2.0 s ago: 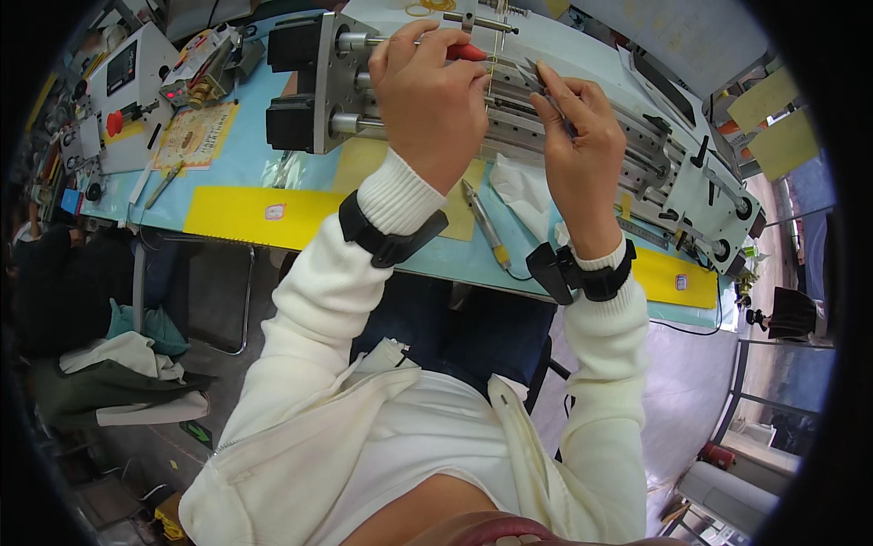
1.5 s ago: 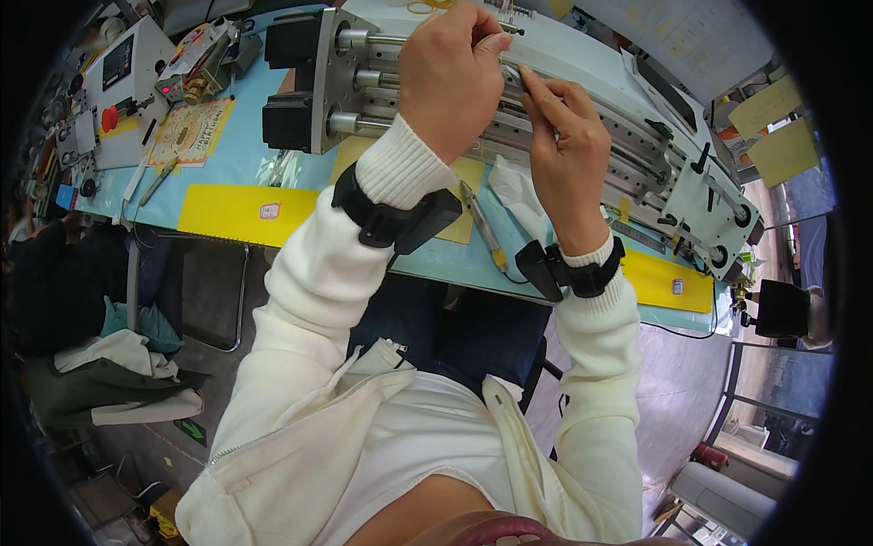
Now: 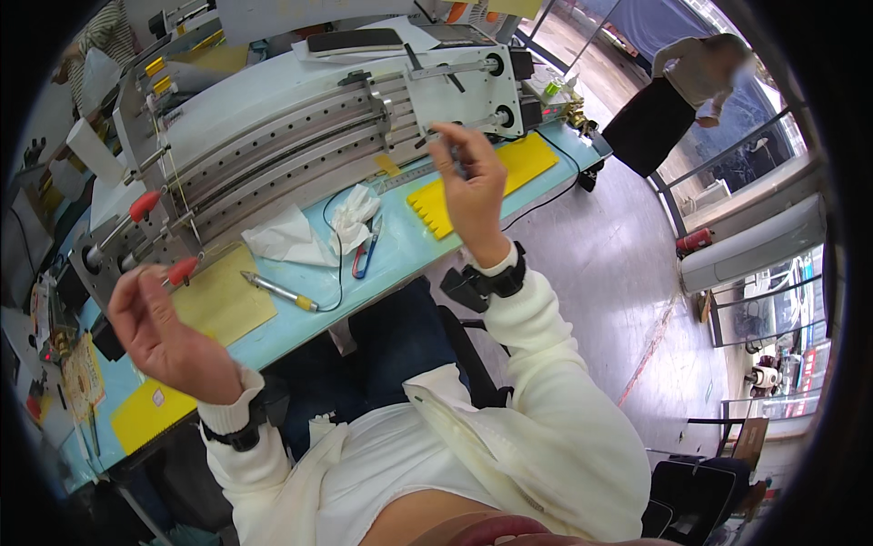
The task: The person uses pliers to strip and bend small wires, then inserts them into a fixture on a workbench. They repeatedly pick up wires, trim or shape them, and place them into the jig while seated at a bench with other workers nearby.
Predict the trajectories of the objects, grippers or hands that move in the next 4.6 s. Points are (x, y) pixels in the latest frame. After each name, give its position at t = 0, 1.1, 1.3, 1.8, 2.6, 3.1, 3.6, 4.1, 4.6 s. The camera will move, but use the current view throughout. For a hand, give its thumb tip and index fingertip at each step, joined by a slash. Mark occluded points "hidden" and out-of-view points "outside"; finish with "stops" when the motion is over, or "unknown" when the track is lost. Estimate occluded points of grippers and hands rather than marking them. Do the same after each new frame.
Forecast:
small metal snips: (457, 161) (491, 130) (487, 142) (460, 141) (360, 207) (326, 266) (319, 268) (292, 286) (256, 219)
thin yellow wire: hidden hidden hidden (414, 147) (304, 247) (290, 308) (273, 292) (250, 297) (223, 358)
left hand: (147, 276)/(147, 264) (423, 137)/(416, 133) (429, 134)/(421, 130) (401, 171)/(402, 176) (294, 261)/(281, 264) (279, 314)/(291, 310) (271, 299)/(281, 295) (252, 308)/(244, 303) (216, 380)/(216, 379)
right hand: (430, 149)/(435, 127) (455, 129)/(459, 95) (448, 139)/(449, 104) (423, 152)/(423, 112) (327, 220)/(300, 152) (297, 292)/(251, 225) (292, 277)/(242, 215) (277, 282)/(225, 239) (242, 236)/(240, 221)

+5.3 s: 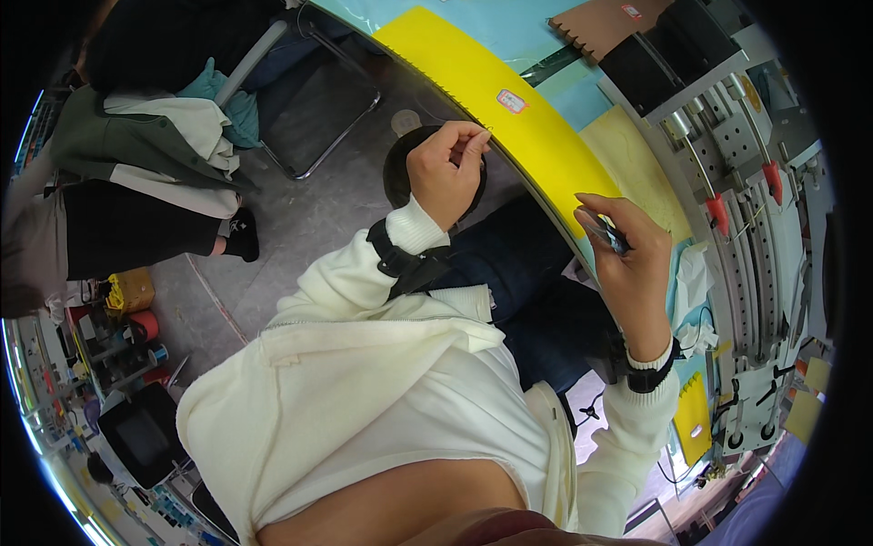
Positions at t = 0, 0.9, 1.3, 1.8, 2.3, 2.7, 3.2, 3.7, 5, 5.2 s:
small metal snips: (608, 232) (533, 170) (515, 188) (523, 186) (728, 369) (759, 436) (765, 411) hidden hidden hidden
left hand: (483, 137)/(480, 135) (482, 136)/(479, 136) (483, 139)/(482, 137) (482, 146)/(475, 144) (658, 240)/(657, 229) (768, 400)/(772, 392) (776, 364)/(774, 361) (772, 349)/(775, 341) (763, 384)/(761, 380) (760, 375)/(757, 373)
right hand: (597, 234)/(589, 203) (517, 173)/(536, 126) (520, 184)/(515, 115) (539, 185)/(539, 104) (726, 334)/(746, 323) (765, 414)/(777, 422) (770, 397)/(787, 407) (785, 372)/(801, 384) unknown

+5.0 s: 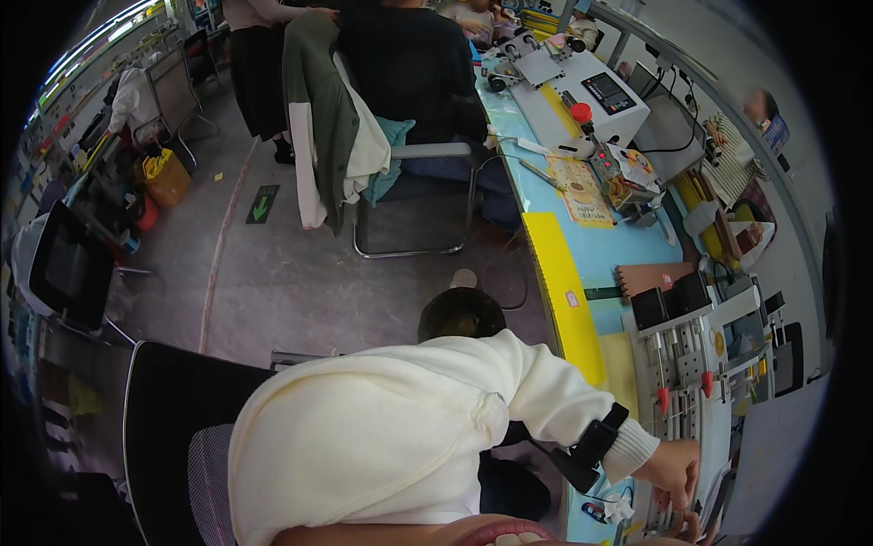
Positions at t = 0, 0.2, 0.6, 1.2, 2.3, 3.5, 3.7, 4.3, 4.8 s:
small metal snips: hidden hidden hidden (648, 493) (646, 409) (545, 348) (577, 373) (590, 412) (586, 414)
thin yellow wire: hidden hidden hidden (646, 458) (579, 368) (546, 323) (560, 346) (579, 384) (574, 391)
left hand: (678, 507)/(676, 506) (675, 503)/(673, 503) (669, 500)/(665, 500) (639, 450)/(644, 443) (570, 368)/(570, 365) (543, 325)/(541, 321) (549, 329)/(548, 322) (579, 387)/(584, 382) (592, 364)/(594, 375)
right hand: (699, 480)/(734, 488) (700, 474)/(735, 482) (696, 476)/(742, 475) (643, 472)/(688, 456) (636, 392)/(640, 382) (551, 354)/(552, 336) (563, 357)/(562, 350) (579, 393)/(575, 385) (575, 401)/(566, 398)

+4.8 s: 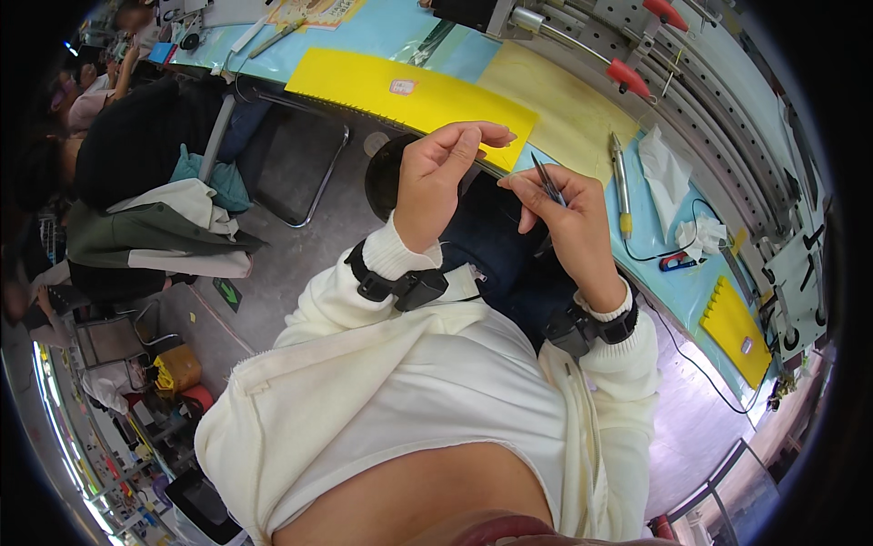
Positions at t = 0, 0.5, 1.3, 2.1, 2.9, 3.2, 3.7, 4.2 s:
small metal snips: (548, 183) (560, 178) (592, 232) (660, 264) (689, 260) (690, 259) (677, 253) (678, 247)
left hand: (478, 131)/(503, 134) (511, 160)/(508, 160) (522, 133)/(523, 113) (572, 138)/(569, 123) (599, 163)/(595, 146) (597, 163)/(596, 149) (600, 168)/(599, 157) (601, 168)/(598, 157)
right hand: (515, 185)/(505, 188) (523, 178)/(518, 183) (541, 229)/(538, 221) (602, 225)/(593, 210) (640, 203)/(638, 203) (642, 197)/(642, 192) (637, 199)/(639, 191) (633, 195)/(635, 188)

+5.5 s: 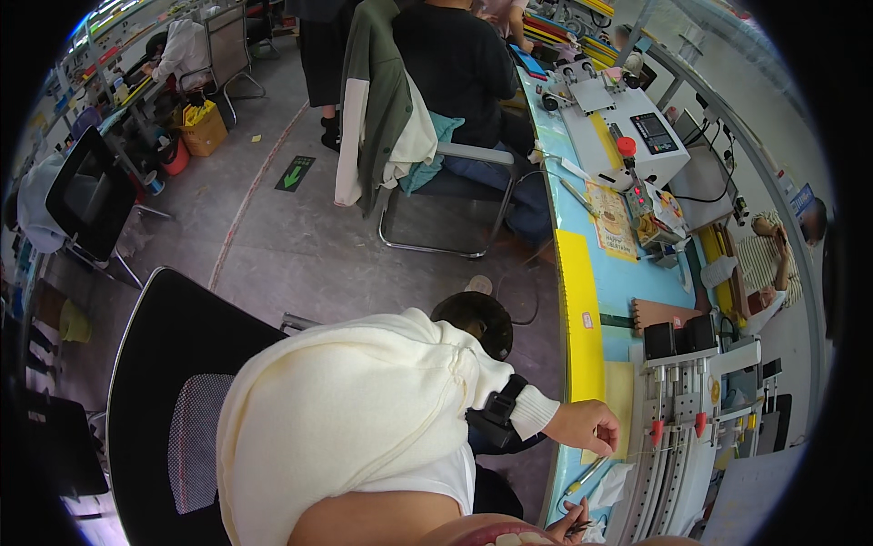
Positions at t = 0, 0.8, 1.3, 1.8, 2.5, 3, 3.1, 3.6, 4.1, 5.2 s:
small metal snips: (578, 527) (573, 530) (573, 529) (574, 530) hidden hidden hidden hidden hidden outside
left hand: (606, 455)/(607, 451) (603, 459)/(606, 456) (602, 459)/(604, 455) (603, 461)/(604, 457) (603, 461)/(605, 458) (601, 461)/(604, 458) (601, 461)/(604, 458) (599, 462)/(603, 458) (600, 462)/(602, 459) (576, 540)/(582, 541)

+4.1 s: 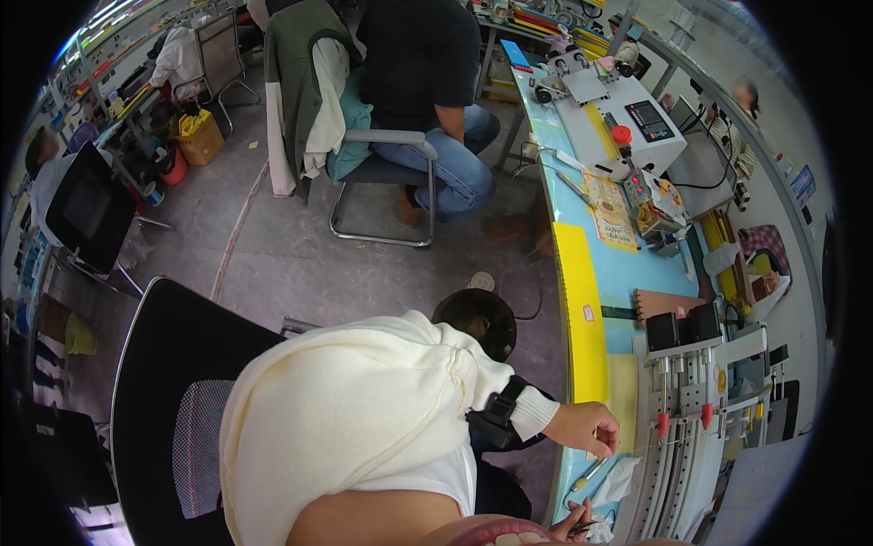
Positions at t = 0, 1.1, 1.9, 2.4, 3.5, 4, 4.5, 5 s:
thin yellow wire: hidden hidden hidden hidden hidden outside (635, 512) (649, 463)
left hand: (605, 457)/(608, 454) (581, 539)/(589, 539) outside outside outside outside (638, 507)/(632, 510) (649, 460)/(646, 462)

